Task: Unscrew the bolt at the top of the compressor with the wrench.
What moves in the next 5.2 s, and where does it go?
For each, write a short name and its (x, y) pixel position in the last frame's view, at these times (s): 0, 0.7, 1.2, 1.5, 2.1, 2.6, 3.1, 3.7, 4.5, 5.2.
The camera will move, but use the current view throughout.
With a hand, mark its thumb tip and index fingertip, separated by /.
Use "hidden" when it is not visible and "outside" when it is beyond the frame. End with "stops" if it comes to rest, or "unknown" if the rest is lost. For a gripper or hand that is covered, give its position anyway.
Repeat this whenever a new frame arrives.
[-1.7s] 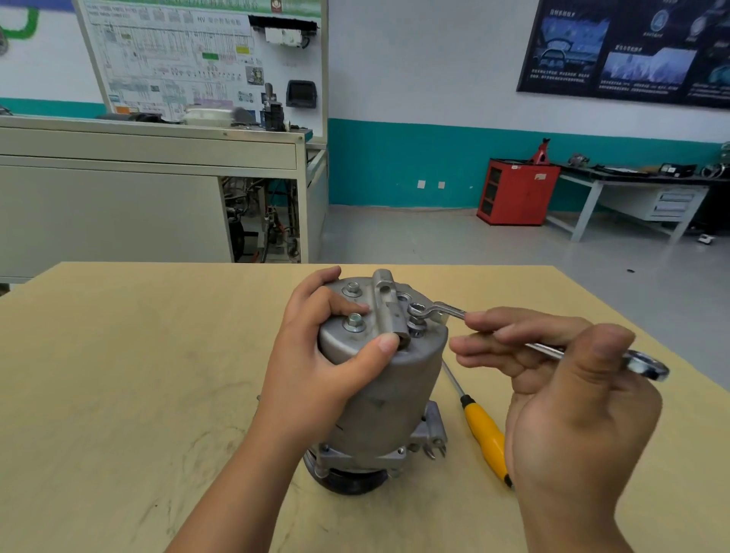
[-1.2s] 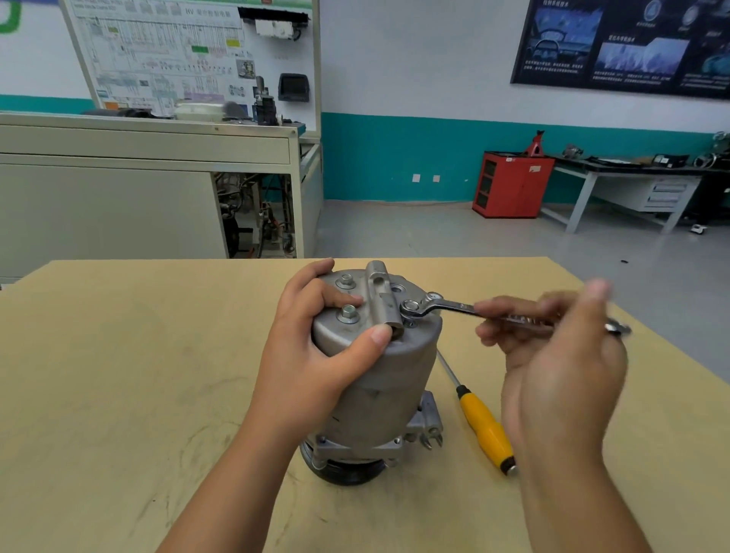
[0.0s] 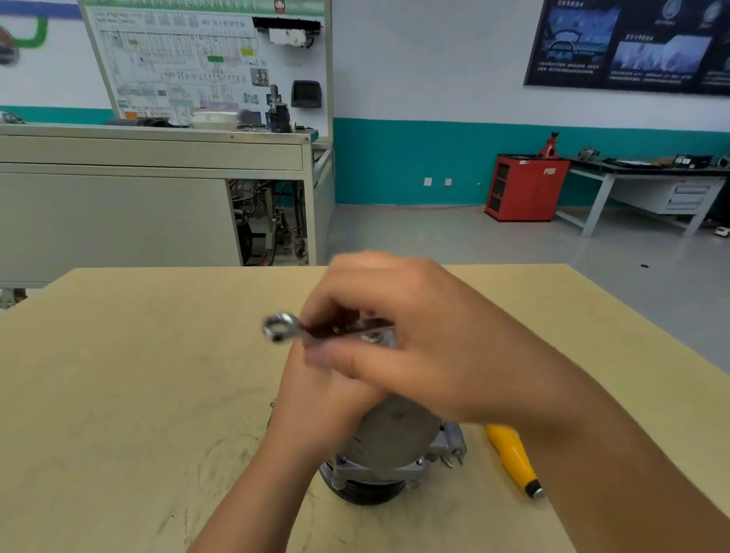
silver offset ring wrench: (348, 328) (504, 309) (379, 274) (342, 296) (547, 360) (428, 281) (350, 330) (540, 340) (491, 281) (538, 276)
short steel flange bolt: hidden (430, 326) (436, 325) (436, 328) (436, 334) (432, 324) (434, 326) (438, 329) (448, 314) (258, 300)
left hand: (407, 358)/(394, 307) (407, 356)/(385, 327) (407, 353)/(385, 327) (409, 345)/(399, 314) (407, 357)/(385, 328) (408, 356)/(385, 326) (413, 364)/(368, 284) (416, 370)/(372, 289) (454, 323)/(442, 296) (269, 286)/(264, 296)
right hand: (303, 344)/(299, 330) (525, 295)/(511, 286) (347, 262)/(335, 252) (369, 298)/(333, 279) (496, 329)/(487, 326) (409, 277)/(414, 293) (374, 316)/(356, 320) (491, 316)/(484, 314) (480, 265)/(487, 269) (527, 257)/(514, 252)

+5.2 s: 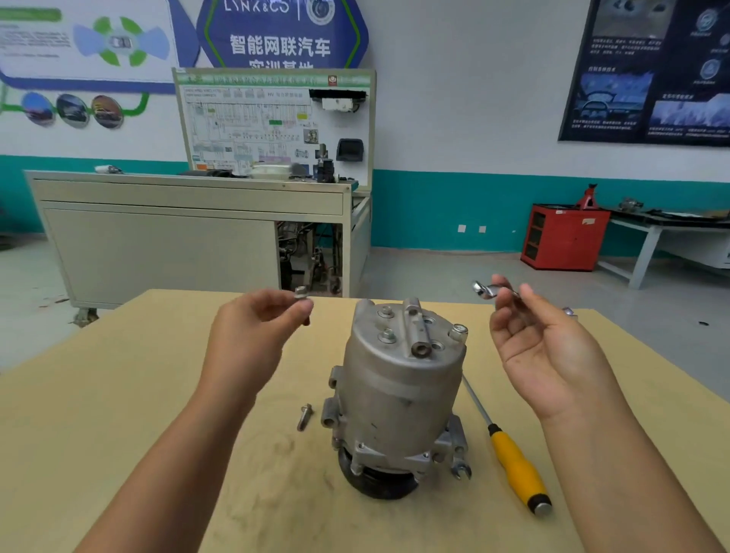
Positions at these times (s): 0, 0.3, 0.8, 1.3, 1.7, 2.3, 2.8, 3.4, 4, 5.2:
silver offset ring wrench: (522, 300) (496, 343) (495, 380) (492, 383) (489, 384) (497, 386) (521, 378) (551, 329) (499, 326) (499, 356)
gray metal compressor: (399, 397) (399, 397) (399, 397) (399, 397) (399, 397) (399, 397) (399, 399) (388, 399) stops
short steel flange bolt: (303, 306) (281, 419) (288, 406) (291, 409) (293, 411) (269, 415) stops
steel flange bolt with washer: (388, 335) (388, 335) (388, 335) (388, 335) (388, 335) (388, 335) (388, 335) (388, 335) (388, 335) (415, 339)
left hand: (312, 297)/(307, 304) (290, 409)/(284, 426) (295, 398)/(293, 395) (301, 393)/(289, 380) (305, 402)/(300, 385) (356, 328)/(347, 292) (415, 384)/(398, 323) (403, 384)/(387, 341) (409, 422)/(405, 374) (408, 414)/(372, 323)
right hand: (514, 285)/(502, 279) (498, 331)/(496, 330) (499, 372)/(496, 370) (495, 374)/(492, 372) (496, 375)/(492, 374) (492, 371)/(490, 370) (532, 362)/(524, 372) (574, 315)/(530, 321) (503, 301)/(453, 326) (579, 311)/(522, 337)

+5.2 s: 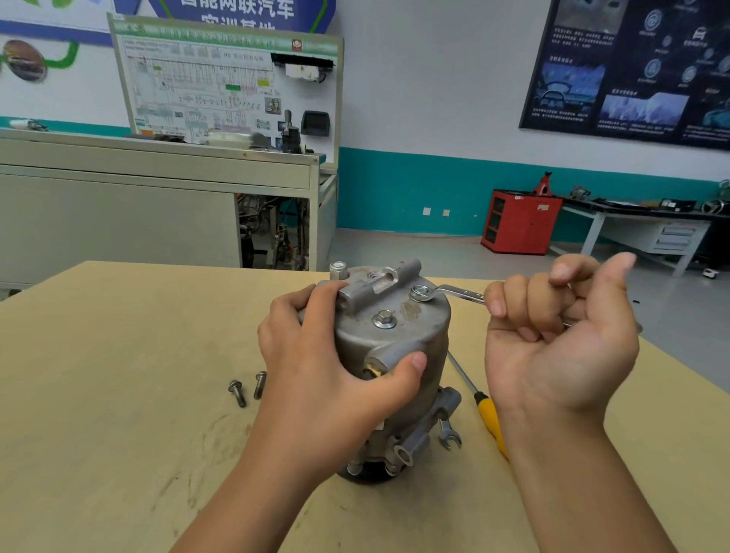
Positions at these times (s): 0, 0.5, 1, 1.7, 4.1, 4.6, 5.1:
silver offset ring wrench: (519, 308) hidden hidden (422, 249) (395, 330) (499, 279) (436, 253)

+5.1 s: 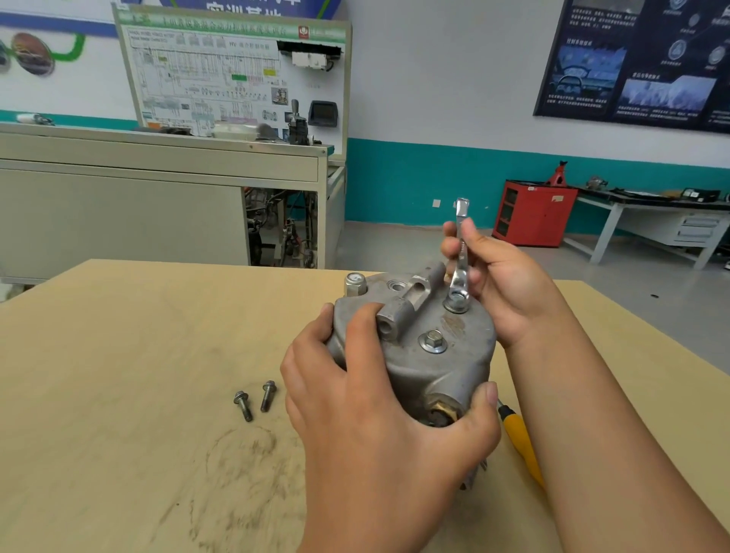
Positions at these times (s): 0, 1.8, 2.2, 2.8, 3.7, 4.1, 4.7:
silver offset ring wrench: (461, 257) (441, 363) (490, 368) (480, 269) (612, 269) (445, 333) (484, 355)
right hand: (458, 224)/(444, 228) (410, 356)/(414, 346) (449, 334)/(449, 339) (482, 217)/(486, 258) (552, 238)/(547, 244) (430, 316)/(441, 314) (441, 351)/(452, 328)

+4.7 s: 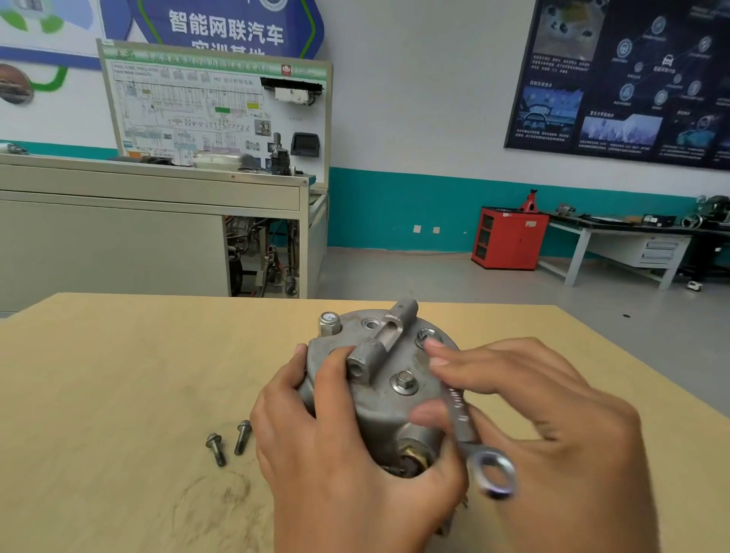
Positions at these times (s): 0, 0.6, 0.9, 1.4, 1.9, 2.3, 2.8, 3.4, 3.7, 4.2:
silver offset ring wrench: (454, 397) (473, 309) (414, 291) (427, 288) (534, 319) (495, 381) (478, 367) (473, 377) (509, 372) (433, 293)
gray metal compressor: (382, 413) (387, 414) (385, 416) (395, 429) (395, 423) (397, 420) (391, 430) stops
left hand: (438, 408)/(359, 338) (458, 445)/(362, 355) (454, 439)/(358, 347) (455, 467)/(381, 369) (486, 460)/(410, 365) (429, 462)/(370, 340) (388, 481)/(320, 334) (381, 479)/(320, 341) (381, 477)/(326, 347) (367, 467)/(328, 345)
right hand: (412, 393)/(423, 370) (483, 292)/(467, 291) (399, 268)/(380, 276) (417, 261)/(411, 260) (529, 297)/(522, 307) (468, 369)/(469, 368) (456, 351)/(461, 356) (436, 368)/(451, 370) (481, 361)/(489, 364) (409, 280)/(407, 290)

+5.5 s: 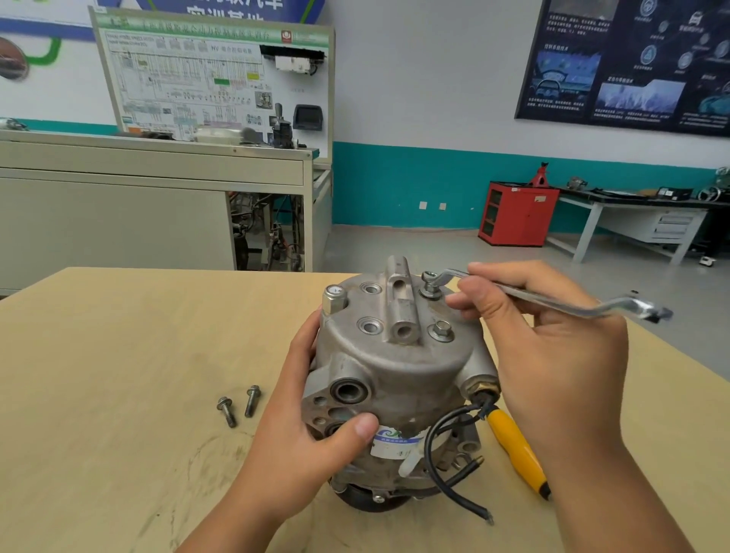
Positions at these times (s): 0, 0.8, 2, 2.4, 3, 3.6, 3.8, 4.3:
silver offset ring wrench: (534, 298) (523, 318) (492, 225) (547, 290) (498, 325) (469, 314) (467, 339) (479, 313)
right hand: (473, 271)/(462, 262) (481, 313)/(456, 295) (469, 209)/(478, 218) (458, 258)/(471, 272) (436, 297)/(439, 292) (413, 297)/(419, 294) (406, 330)/(428, 323) (439, 280)/(417, 287)

